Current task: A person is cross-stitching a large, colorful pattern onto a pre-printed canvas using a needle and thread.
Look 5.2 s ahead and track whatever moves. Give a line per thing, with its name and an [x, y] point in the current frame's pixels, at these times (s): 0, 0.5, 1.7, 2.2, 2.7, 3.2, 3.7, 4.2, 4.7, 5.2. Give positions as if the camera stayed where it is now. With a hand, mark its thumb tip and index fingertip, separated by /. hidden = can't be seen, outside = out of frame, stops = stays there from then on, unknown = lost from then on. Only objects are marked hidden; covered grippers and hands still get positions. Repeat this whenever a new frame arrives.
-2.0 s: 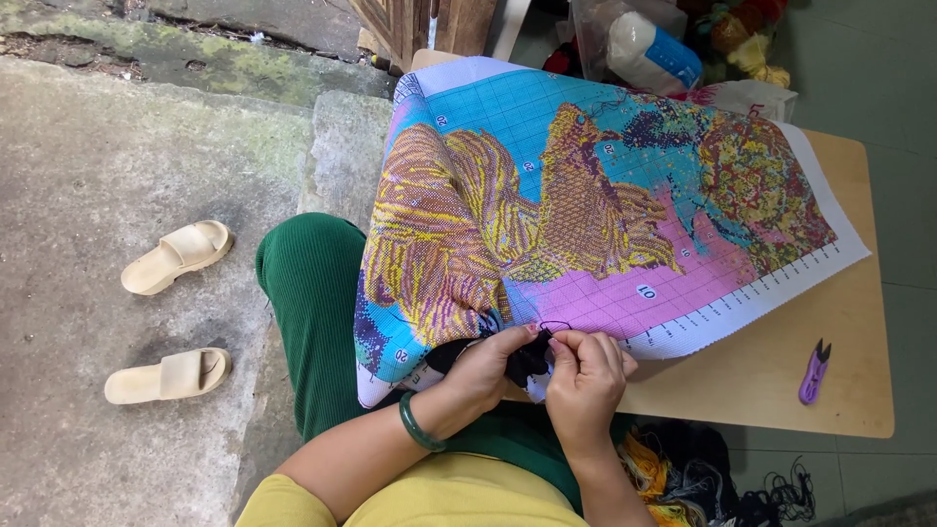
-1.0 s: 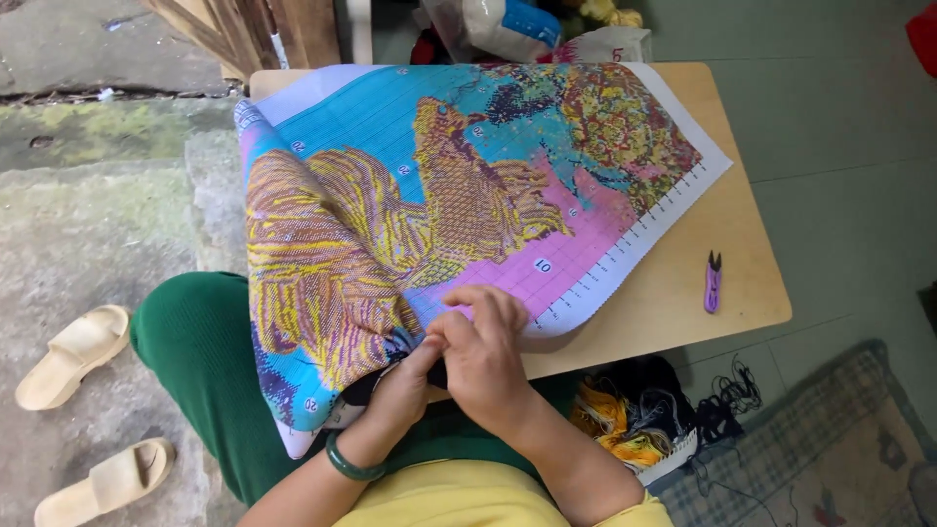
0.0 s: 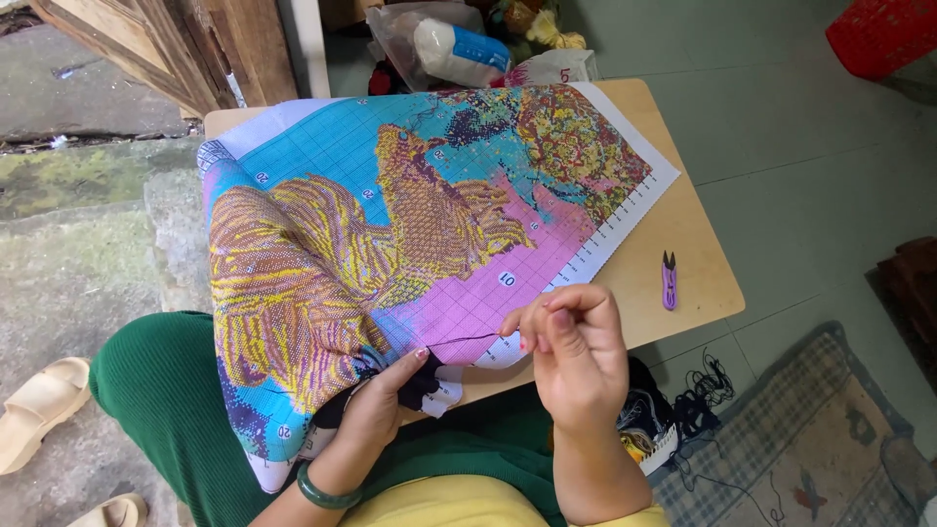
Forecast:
needle with black thread: [501, 332] [518, 309] [431, 354] [430, 351] [430, 349] [431, 350] [431, 350] [431, 355] [429, 357] [411, 352]
right hand: [558, 315]/[551, 314] [579, 285]/[578, 281] [442, 361]/[438, 348] [441, 356]/[436, 343] [441, 353]/[436, 343] [442, 354]/[435, 343] [442, 351]/[442, 348] [442, 352]/[442, 359] [441, 353]/[441, 358] [424, 341]/[414, 348]

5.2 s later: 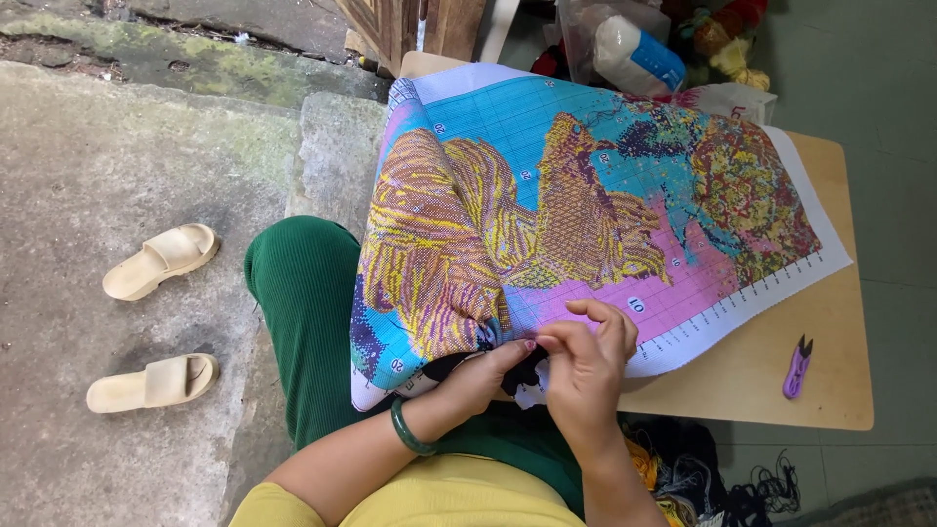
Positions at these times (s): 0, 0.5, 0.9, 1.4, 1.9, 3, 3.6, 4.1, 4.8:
needle with black thread: [536, 337] [659, 364] [547, 352] [546, 343] [547, 341] [543, 342] [541, 340] [554, 339] [548, 345]
right hand: [552, 331]/[541, 334] [693, 363]/[697, 347] [553, 361]/[552, 348] [552, 353]/[550, 341] [553, 348]/[550, 338] [555, 342]/[550, 341] [551, 340]/[550, 341] [571, 334]/[561, 339] [556, 356]/[551, 344]

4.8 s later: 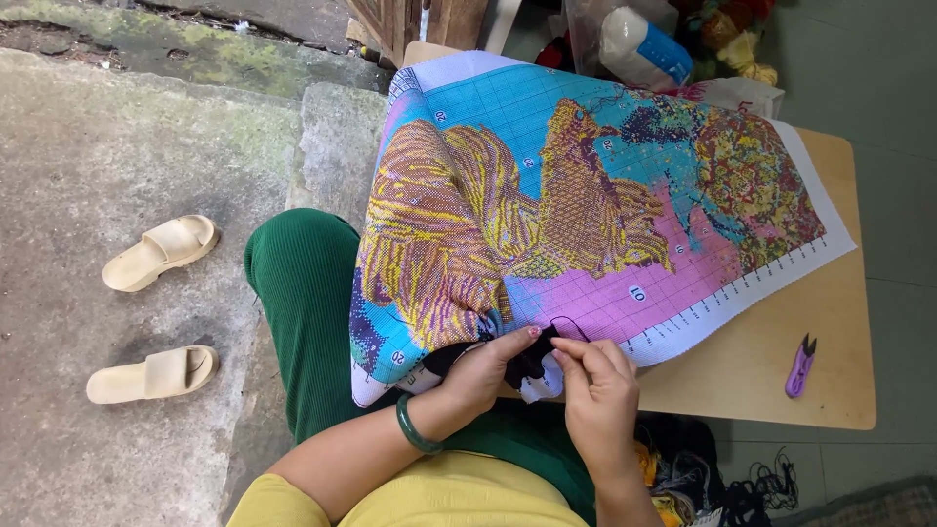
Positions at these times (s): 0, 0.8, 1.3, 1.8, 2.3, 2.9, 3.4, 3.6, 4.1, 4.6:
needle with black thread: [550, 343] [547, 336] [545, 338] [538, 329] [677, 376] [544, 346] stops
right hand: [558, 354]/[553, 342] [554, 341]/[552, 335] [554, 341]/[551, 340] [547, 328]/[547, 303] [717, 366]/[700, 374] [550, 357]/[547, 342] [553, 348]/[551, 335] stops

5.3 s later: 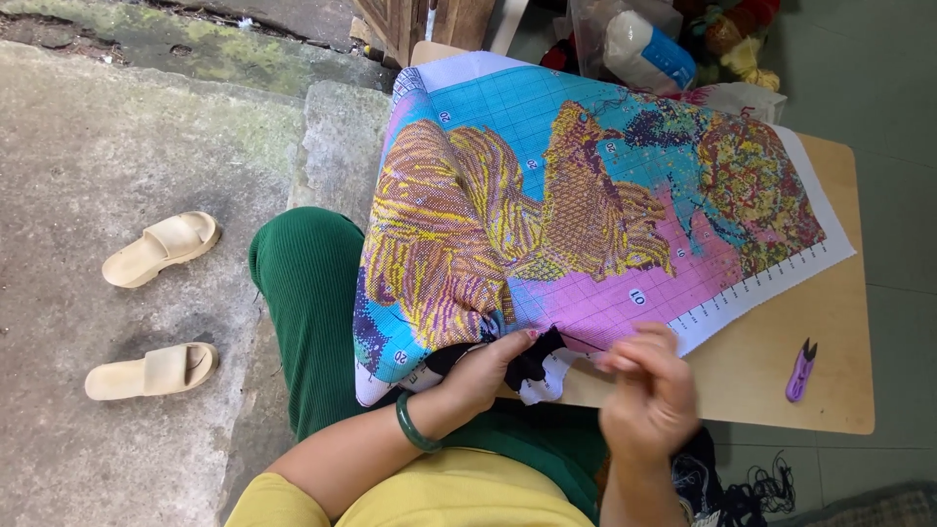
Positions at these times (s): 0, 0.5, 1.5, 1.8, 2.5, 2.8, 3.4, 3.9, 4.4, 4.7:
needle with black thread: [602, 353] [558, 350] [552, 337] [551, 340] [541, 339] [544, 344] [546, 334] [605, 348] [548, 337] [549, 336]
right hand: [625, 352]/[618, 357] [573, 359]/[562, 351] [557, 345]/[554, 334] [557, 346]/[555, 341] [550, 341]/[567, 335] [554, 348]/[571, 333] [577, 336]/[570, 347] [619, 356]/[618, 342] [553, 345]/[551, 334] [555, 345]/[552, 336]

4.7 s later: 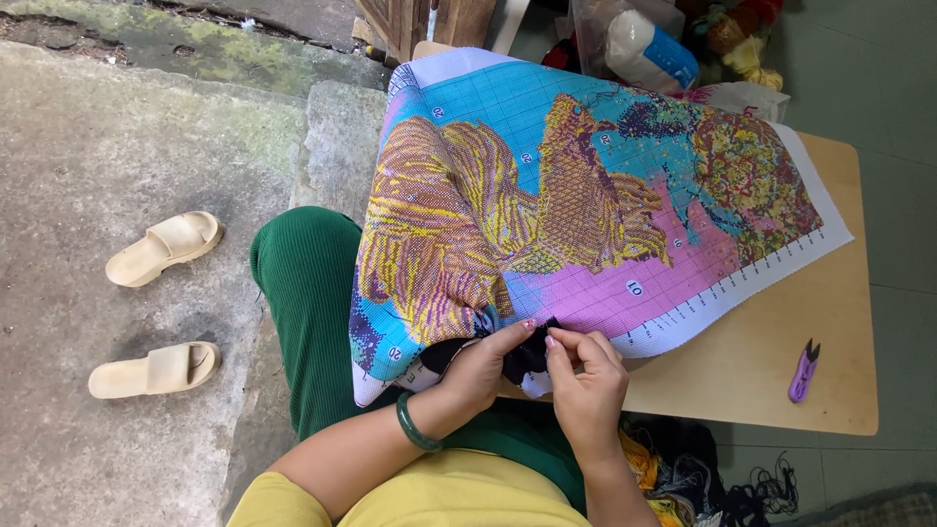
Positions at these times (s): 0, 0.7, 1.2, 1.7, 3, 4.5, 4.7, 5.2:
needle with black thread: [546, 334] [544, 335] [541, 333] [566, 343] [553, 342] [545, 335] stops
right hand: [552, 342]/[549, 333] [553, 338]/[550, 337] [548, 334]/[550, 337] [604, 338]/[599, 344] [560, 351]/[556, 338] [551, 336]/[550, 337] stops

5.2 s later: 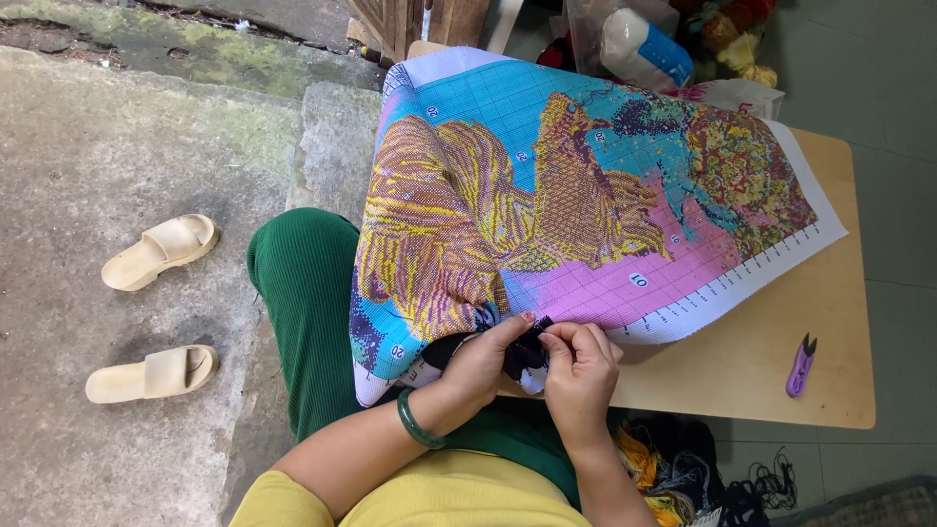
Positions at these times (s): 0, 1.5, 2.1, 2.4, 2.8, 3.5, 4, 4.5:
needle with black thread: [540, 335] [545, 336] [544, 333] [543, 336] [539, 336] [541, 333] [539, 335] [524, 321]
right hand: [550, 336]/[547, 337] [549, 343]/[548, 333] [551, 338]/[547, 331] [549, 340]/[549, 337] [545, 341]/[542, 337] [547, 340]/[545, 334] [548, 338]/[545, 339] [527, 317]/[532, 319]

